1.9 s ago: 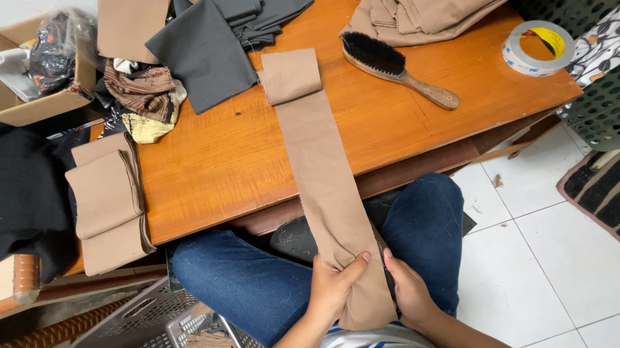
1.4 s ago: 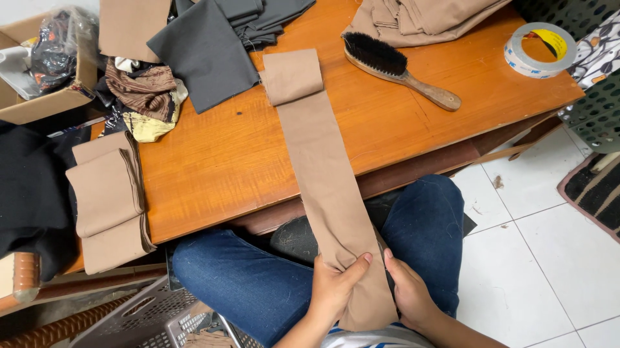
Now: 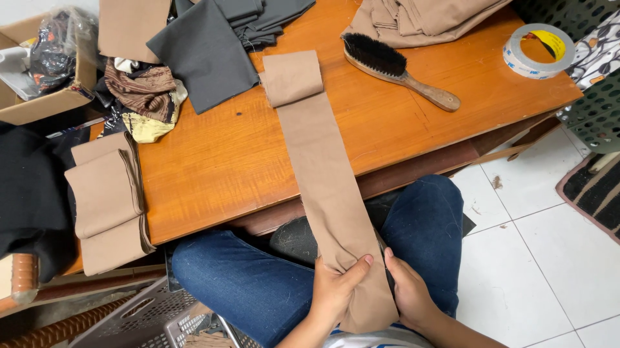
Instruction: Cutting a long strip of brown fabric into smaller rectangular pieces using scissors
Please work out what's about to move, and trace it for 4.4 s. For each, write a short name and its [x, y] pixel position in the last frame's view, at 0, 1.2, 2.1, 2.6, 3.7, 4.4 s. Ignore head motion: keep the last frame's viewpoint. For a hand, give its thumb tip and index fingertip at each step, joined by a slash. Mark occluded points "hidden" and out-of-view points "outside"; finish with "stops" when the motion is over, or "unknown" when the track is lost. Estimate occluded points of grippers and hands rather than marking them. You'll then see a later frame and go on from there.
right hand: [387, 250]/[362, 249] [384, 247]/[358, 246] [383, 245]/[357, 245] [382, 241]/[364, 254] stops

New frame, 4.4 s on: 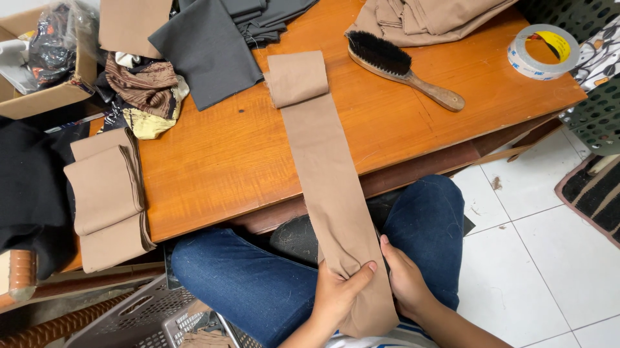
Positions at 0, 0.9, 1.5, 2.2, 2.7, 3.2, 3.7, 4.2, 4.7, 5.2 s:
long brown fabric strip: [332, 191] [331, 193] [331, 194] [332, 196] [330, 200] [327, 205] [337, 207] [334, 205] stops
black thread snips: hidden hidden hidden hidden [391, 297] [405, 248] [394, 228] [391, 202] [424, 233] [488, 246]
left hand: [373, 264]/[367, 248] [372, 267]/[368, 250] [372, 266]/[369, 251] [373, 269]/[370, 250] [332, 252]/[348, 227] [351, 234]/[357, 222] [368, 249]/[366, 233] stops
right hand: [382, 237]/[364, 243] [380, 236]/[357, 240] [380, 235]/[358, 240] [380, 236]/[355, 236] [365, 305]/[382, 302] [399, 251]/[392, 266] [378, 228]/[371, 234] [371, 204]/[371, 207] [404, 230]/[402, 232] [469, 232]/[465, 231]

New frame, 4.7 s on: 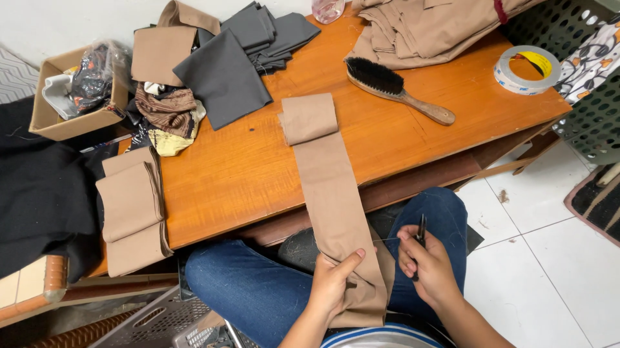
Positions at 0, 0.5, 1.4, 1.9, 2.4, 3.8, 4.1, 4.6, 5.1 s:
long brown fabric strip: [336, 211] [334, 210] [338, 212] [345, 226] stops
black thread snips: [420, 237] [479, 246] [403, 267] [398, 287] [389, 235] [394, 218] [410, 199] [388, 198] [398, 208]
left hand: [365, 252]/[368, 242] [363, 252]/[365, 238] [363, 262]/[361, 242] [360, 240]/[358, 231] [353, 244]/[352, 234] [359, 245]/[349, 230] [360, 247]/[351, 234] stops
right hand: [402, 234]/[400, 236] [461, 234]/[457, 233] [382, 265]/[381, 271] [377, 296]/[386, 301] [368, 238]/[371, 237] [373, 216]/[376, 224] [390, 196]/[390, 201] [368, 199]/[368, 200] [379, 204]/[372, 205]

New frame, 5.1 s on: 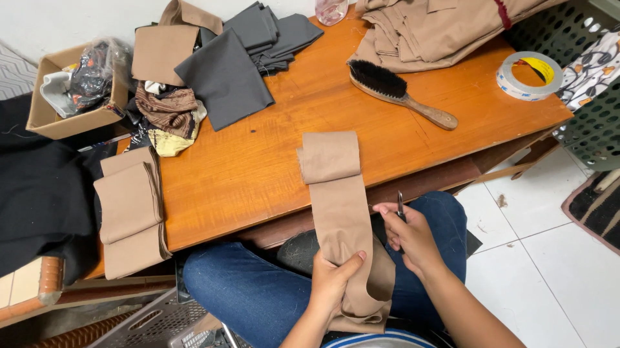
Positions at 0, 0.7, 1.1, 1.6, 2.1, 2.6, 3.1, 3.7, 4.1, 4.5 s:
black thread snips: [401, 213] [405, 220] [424, 244] [397, 240] [415, 215] [443, 194] [419, 211] [389, 189] [394, 193] [419, 223]
left hand: [363, 252]/[356, 239] [363, 253]/[355, 239] [362, 253]/[353, 240] [363, 254]/[358, 239] [362, 254]/[354, 240] [359, 256]/[351, 241] [355, 251]/[353, 240] [359, 263]/[357, 254] stops
right hand: [382, 209]/[374, 209] [385, 218]/[384, 221] [404, 240]/[402, 243] [376, 240]/[372, 243] [394, 214]/[394, 218] [429, 185]/[427, 184] [401, 204]/[394, 204] [367, 186]/[370, 193] [374, 192]/[370, 194] [399, 222]/[398, 225]

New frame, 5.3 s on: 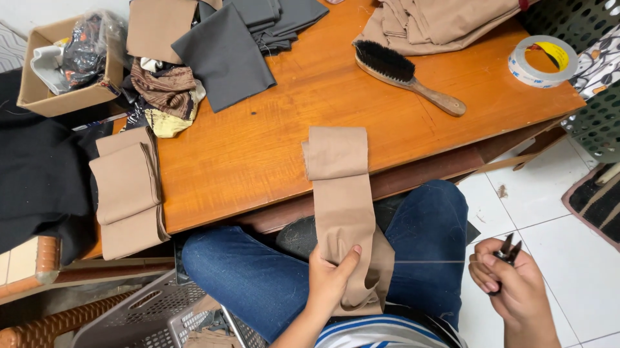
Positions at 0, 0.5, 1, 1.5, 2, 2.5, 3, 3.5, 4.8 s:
long brown fabric strip: [345, 218] [342, 216] [344, 218] [350, 219] [358, 222] [351, 216] [315, 196] [311, 190] [310, 196]
black thread snips: [506, 256] [531, 256] [556, 256] [406, 270] [409, 269] [404, 269] [400, 273] [395, 272] [399, 283]
left hand: [356, 246]/[351, 235] [351, 240]/[349, 232] [368, 255]/[354, 236] [373, 255]/[367, 245] [332, 209]/[336, 188] [294, 153]/[291, 149] [294, 137]/[286, 117] [338, 259]/[334, 242] [372, 271]/[371, 263]
right hand: [481, 259]/[478, 261] [612, 254]/[608, 269] [559, 232]/[557, 237] [383, 274]/[404, 277] [382, 274]/[407, 275] [380, 280]/[403, 276] [373, 283]/[398, 278] [369, 287]/[394, 280] [406, 256]/[393, 279]

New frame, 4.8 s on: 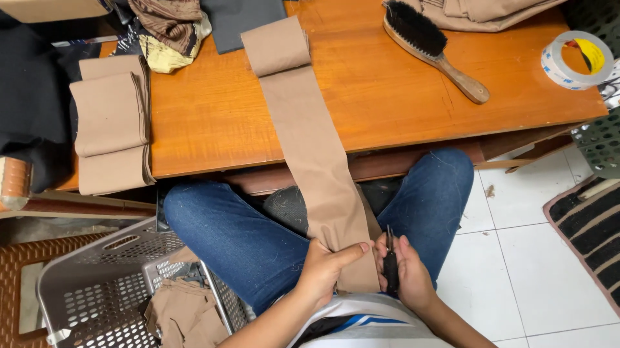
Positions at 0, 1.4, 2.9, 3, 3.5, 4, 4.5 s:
long brown fabric strip: [315, 159] [327, 156] stops
black thread snips: [390, 261] [386, 258] [381, 251] [381, 251] [380, 250] [383, 255] [380, 250]
left hand: [367, 246]/[366, 238] [376, 231]/[368, 227] stops
right hand: [403, 236]/[384, 256] [386, 233]/[372, 263] [383, 232]/[371, 259] [383, 231]/[371, 259] [382, 231]/[371, 260] [383, 230]/[370, 256] [383, 230]/[369, 253]

